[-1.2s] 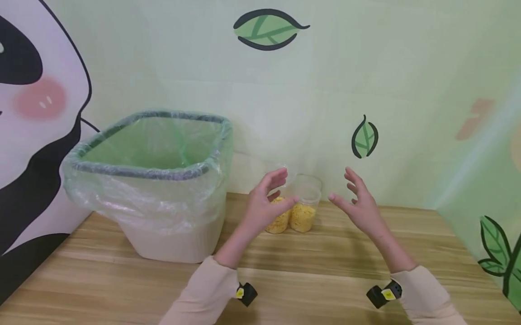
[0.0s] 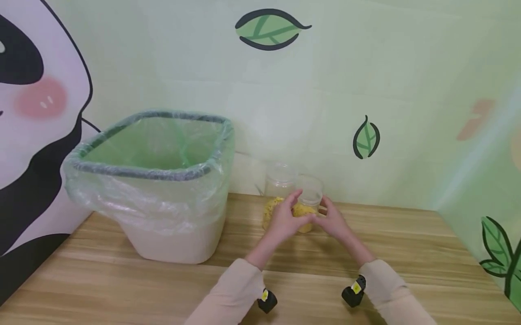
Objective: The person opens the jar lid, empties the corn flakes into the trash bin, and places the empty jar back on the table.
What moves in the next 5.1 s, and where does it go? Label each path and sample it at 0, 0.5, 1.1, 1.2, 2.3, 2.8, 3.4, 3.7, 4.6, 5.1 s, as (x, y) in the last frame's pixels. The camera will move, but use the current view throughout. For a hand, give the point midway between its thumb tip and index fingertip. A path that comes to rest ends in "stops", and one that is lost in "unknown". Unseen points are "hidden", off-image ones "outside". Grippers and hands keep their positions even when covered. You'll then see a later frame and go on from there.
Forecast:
clear plastic jar of corn flakes: (308, 207) (309, 206) (313, 209) (315, 210) (325, 223) (325, 223) (324, 224) (326, 223) (330, 228) (332, 230)
clear round jar lid: (309, 185) (310, 186) (315, 190) (317, 192) (325, 202) (325, 202) (323, 201) (324, 200) (324, 205) (323, 208)
left hand: (302, 198) (303, 199) (305, 195) (305, 194) (318, 198) (319, 199) (319, 198) (319, 197) (319, 201) (319, 204)
right hand: (306, 201) (303, 200) (311, 199) (312, 199) (316, 208) (317, 209) (316, 215) (317, 216) (322, 222) (323, 224)

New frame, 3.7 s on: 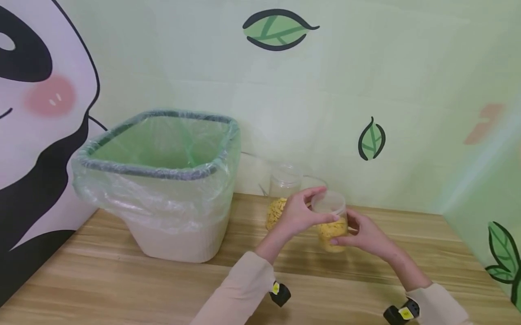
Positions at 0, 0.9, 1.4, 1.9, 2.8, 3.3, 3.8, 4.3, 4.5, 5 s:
clear plastic jar of corn flakes: (331, 225) (335, 230) (337, 232) (337, 233) (336, 234) (335, 223) (339, 231) (338, 237) (338, 237) (337, 233)
clear round jar lid: (329, 202) (330, 207) (329, 210) (328, 211) (326, 214) (325, 207) (331, 205) (328, 212) stops
right hand: (322, 218) (326, 224) (327, 226) (327, 226) (328, 228) (330, 223) (331, 225) (330, 231) stops

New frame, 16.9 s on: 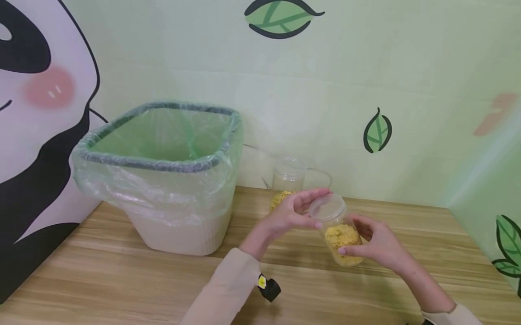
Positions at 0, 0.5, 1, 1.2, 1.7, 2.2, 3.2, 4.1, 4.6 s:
clear plastic jar of corn flakes: (340, 233) (340, 232) (342, 231) (344, 230) (354, 227) (366, 223) (367, 221) (363, 224) (363, 225)
clear round jar lid: (327, 208) (327, 205) (324, 200) (324, 200) (326, 200) (326, 202) (330, 215) (330, 221) (327, 224)
left hand: (317, 203) (317, 201) (316, 197) (315, 196) (315, 196) (317, 199) (323, 212) (320, 218) (316, 219)
right hand: (332, 227) (333, 225) (334, 224) (335, 223) (344, 220) (357, 217) (359, 215) (355, 217) (355, 218)

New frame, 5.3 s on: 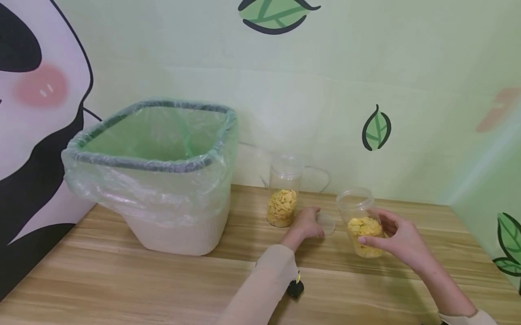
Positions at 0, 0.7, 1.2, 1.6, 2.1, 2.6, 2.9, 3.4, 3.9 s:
clear plastic jar of corn flakes: (362, 224) (365, 221) (366, 219) (366, 217) (362, 207) (359, 195) (357, 188) (353, 180) (337, 169)
left hand: (314, 217) (317, 215) (317, 215) (318, 215) (310, 212) (300, 207) (293, 204) (276, 189) (238, 168)
right hand: (355, 217) (357, 215) (359, 214) (359, 212) (353, 202) (349, 194) (348, 188) (343, 181) (328, 172)

